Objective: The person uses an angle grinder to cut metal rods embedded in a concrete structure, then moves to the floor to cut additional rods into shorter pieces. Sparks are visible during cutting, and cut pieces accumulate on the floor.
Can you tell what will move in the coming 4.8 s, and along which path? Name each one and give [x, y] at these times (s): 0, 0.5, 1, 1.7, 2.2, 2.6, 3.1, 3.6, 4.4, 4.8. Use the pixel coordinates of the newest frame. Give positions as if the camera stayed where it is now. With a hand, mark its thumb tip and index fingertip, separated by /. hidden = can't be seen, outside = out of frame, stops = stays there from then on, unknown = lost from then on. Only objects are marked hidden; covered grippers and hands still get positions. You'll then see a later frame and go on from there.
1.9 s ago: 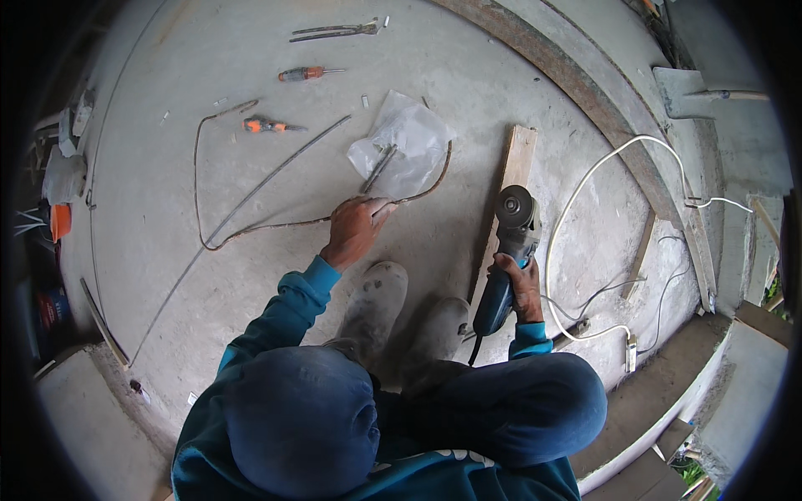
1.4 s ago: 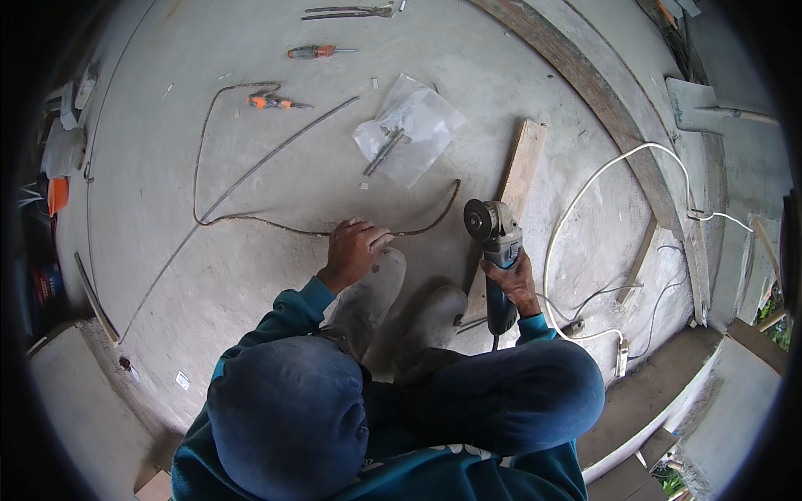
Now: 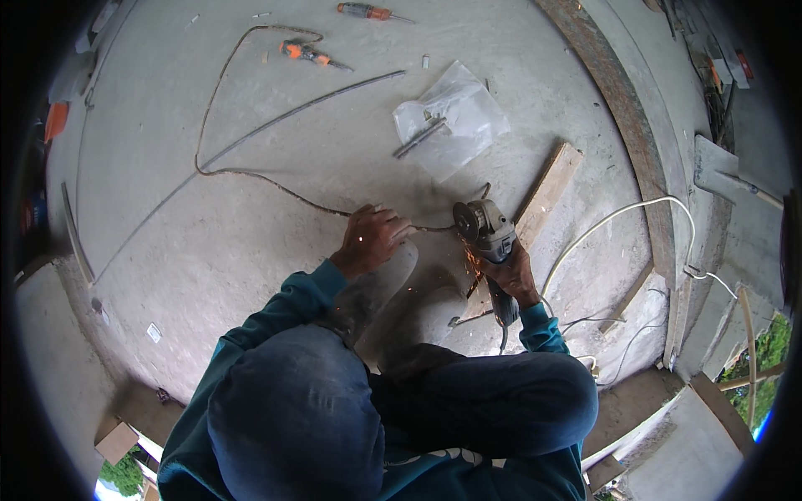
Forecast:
blue angle grinder: [494, 248] [496, 251] [497, 251] [501, 252] [501, 251] [510, 252] [544, 266] [555, 290] [535, 256] [528, 218]
bent rusty metal rod: [254, 174] [257, 174] [256, 174] [256, 173] [255, 174] [252, 172] [264, 184] [292, 154] [304, 156] [299, 156]
left hand: [409, 232]/[405, 227] [409, 233]/[406, 226] [411, 231]/[406, 224] [413, 230]/[409, 221] [414, 227]/[409, 220] [414, 211]/[413, 204] [424, 236]/[422, 229] [488, 177]/[480, 173] [437, 163]/[446, 151] [439, 164]/[445, 153]
right hand: [476, 260]/[492, 231] [479, 262]/[497, 234] [479, 262]/[496, 236] [483, 262]/[502, 237] [483, 261]/[500, 234] [494, 262]/[511, 236] [528, 268]/[537, 255] [542, 291]/[550, 280] [520, 255]/[532, 244] [510, 216]/[528, 204]

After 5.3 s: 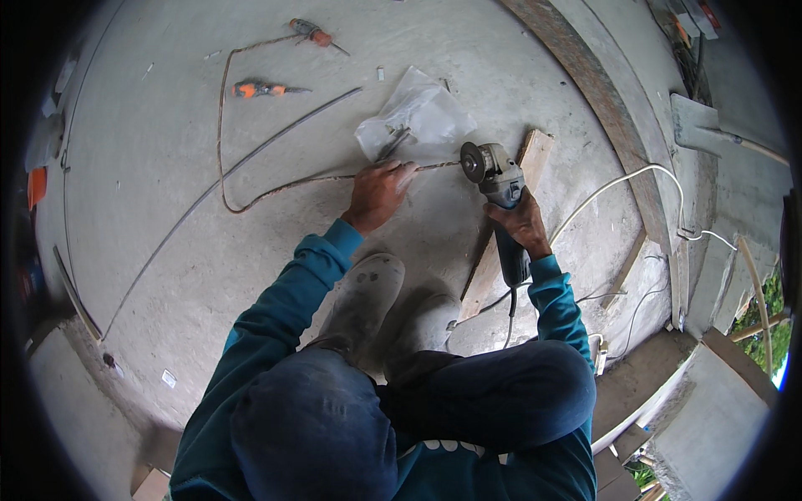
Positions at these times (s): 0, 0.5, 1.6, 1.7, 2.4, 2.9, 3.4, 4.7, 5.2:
blue angle grinder: [505, 202] [506, 203] [507, 214] [507, 214] [508, 211] [509, 211] [525, 216] [510, 211] [538, 231]
bent rusty metal rod: [267, 193] [268, 198] [271, 206] [271, 206] [270, 202] [272, 202] [267, 202] [269, 204] [260, 208]
left hand: [410, 177]/[413, 165] [410, 180]/[413, 170] [413, 197]/[418, 184] [413, 196]/[417, 183] [414, 191]/[419, 177] [415, 191]/[420, 177] [413, 172]/[416, 161] [417, 185]/[419, 171] [384, 185]/[380, 164]
right hand: [489, 207]/[504, 186] [486, 208]/[503, 191] [488, 220]/[506, 205] [488, 220]/[505, 205] [489, 218]/[506, 203] [490, 219]/[508, 203] [503, 221]/[522, 204] [491, 217]/[508, 202] [525, 228]/[532, 219]

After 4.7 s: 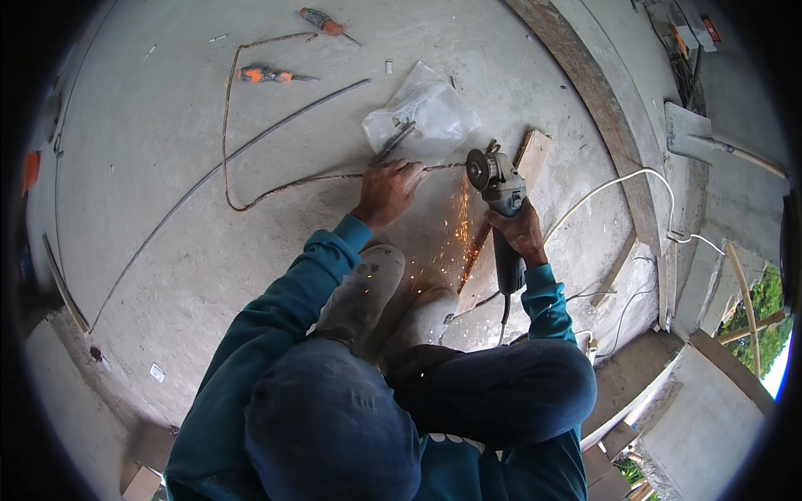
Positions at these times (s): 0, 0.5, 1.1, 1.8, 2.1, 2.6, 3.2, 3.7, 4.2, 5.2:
blue angle grinder: [506, 208] [534, 228] [531, 240] [528, 225] [518, 211] [507, 206] stops
bent rusty metal rod: [268, 193] [259, 197] [289, 244] [306, 253] stops
left hand: [417, 179]/[420, 165] [385, 177]/[382, 157] [407, 175]/[408, 167] [416, 192]/[416, 185] [414, 195]/[416, 186] [415, 195]/[416, 184] [416, 194]/[415, 183] stops
right hand: [488, 213]/[505, 199] [521, 224]/[527, 216] [519, 236]/[525, 226] [514, 222]/[524, 209] [501, 214]/[515, 199] [490, 211]/[507, 188] [489, 211]/[504, 186] [489, 210]/[507, 188] stops

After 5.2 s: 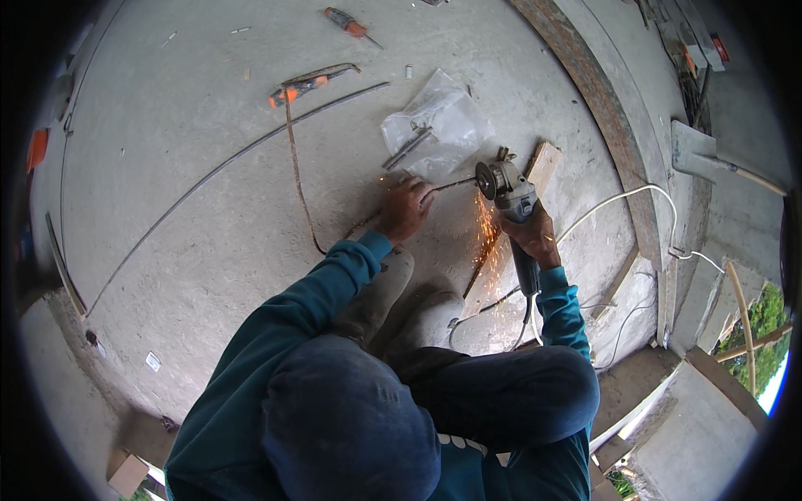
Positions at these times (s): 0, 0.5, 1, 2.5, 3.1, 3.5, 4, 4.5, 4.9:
blue angle grinder: [518, 215] [533, 225] [562, 247] [548, 264] [534, 256] [534, 258] [526, 262] [522, 256] [534, 235]
bent rusty metal rod: [321, 250] [319, 246] [258, 245] [358, 82] [225, 290] [304, 222] [316, 233] [349, 220] [363, 234]
left hand: [432, 195]/[432, 188] [435, 201]/[434, 191] [411, 202]/[405, 201] [421, 142]/[416, 141] [338, 231]/[334, 226] [408, 200]/[411, 168] [373, 220]/[372, 205] [422, 235]/[425, 208] [414, 266]/[423, 231]
right hand: [500, 219]/[519, 201] [516, 226]/[530, 211] [552, 244]/[558, 234] [542, 260]/[545, 251] [526, 250]/[528, 242] [525, 255]/[527, 244] [519, 260]/[522, 250] [511, 252]/[519, 241] [518, 236]/[530, 217]

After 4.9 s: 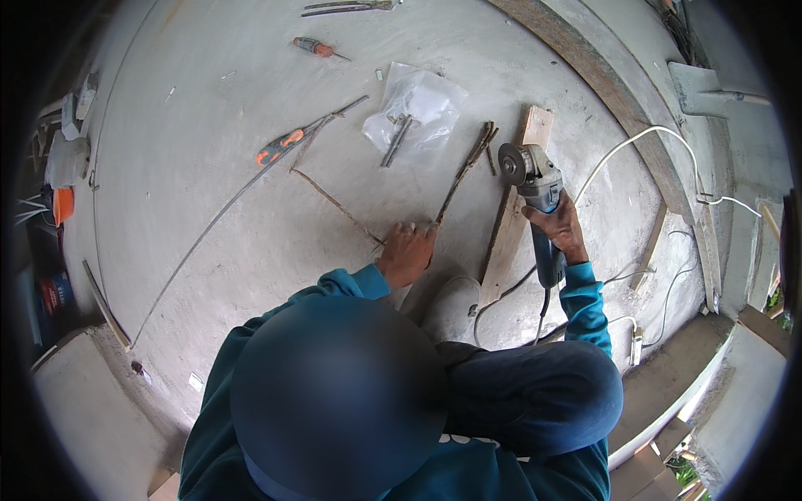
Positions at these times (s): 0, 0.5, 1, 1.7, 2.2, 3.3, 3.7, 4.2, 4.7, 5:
blue angle grinder: [541, 205] [546, 201] [547, 192] [511, 186] [510, 188] [510, 216] [545, 219] [530, 219] stops
bent rusty metal rod: [371, 235] [375, 234] [383, 237] [377, 236] [380, 237] [335, 229] [378, 233] [388, 239] stops
left hand: [426, 259]/[429, 223] [422, 276]/[437, 245] [419, 278]/[432, 252] [422, 278]/[431, 254] [424, 276]/[430, 254] [375, 258]/[376, 234] [413, 266]/[422, 229] [423, 272]/[428, 241] stops
right hand: [523, 208]/[534, 188] [527, 203]/[538, 185] [530, 200]/[542, 179] [502, 201]/[507, 165] [502, 204]/[509, 170] [495, 227]/[506, 201] [525, 230]/[536, 210] [513, 231]/[528, 207] stops

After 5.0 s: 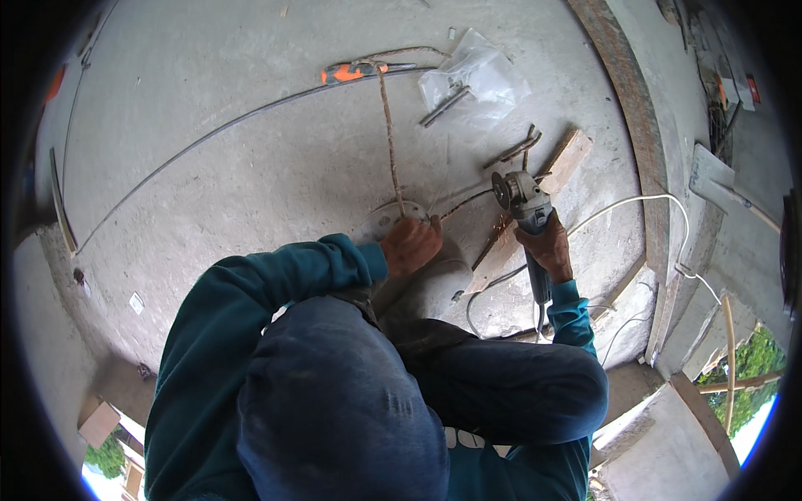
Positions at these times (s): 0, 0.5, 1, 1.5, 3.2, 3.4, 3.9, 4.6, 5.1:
blue angle grinder: [533, 223] [535, 225] [536, 224] [536, 225] [538, 226] [538, 222] [538, 224] [556, 249] [545, 267]
bent rusty metal rod: [399, 197] [402, 198] [403, 196] [403, 197] [407, 196] [407, 192] [408, 191] [398, 171] [437, 154]
left hand: [425, 243]/[435, 218] [430, 241]/[436, 218] [430, 242]/[439, 218] [430, 243]/[441, 219] [434, 244]/[440, 225] [434, 240]/[438, 223] [435, 238]/[439, 221] [422, 237]/[428, 221] [468, 228]/[469, 220]
right hand: [517, 229]/[538, 214] [518, 232]/[540, 215] [520, 231]/[541, 215] [520, 234]/[540, 218] [521, 235]/[540, 223] [521, 232]/[541, 219] [521, 234]/[540, 219] [539, 250]/[554, 240] [532, 263]/[543, 253]

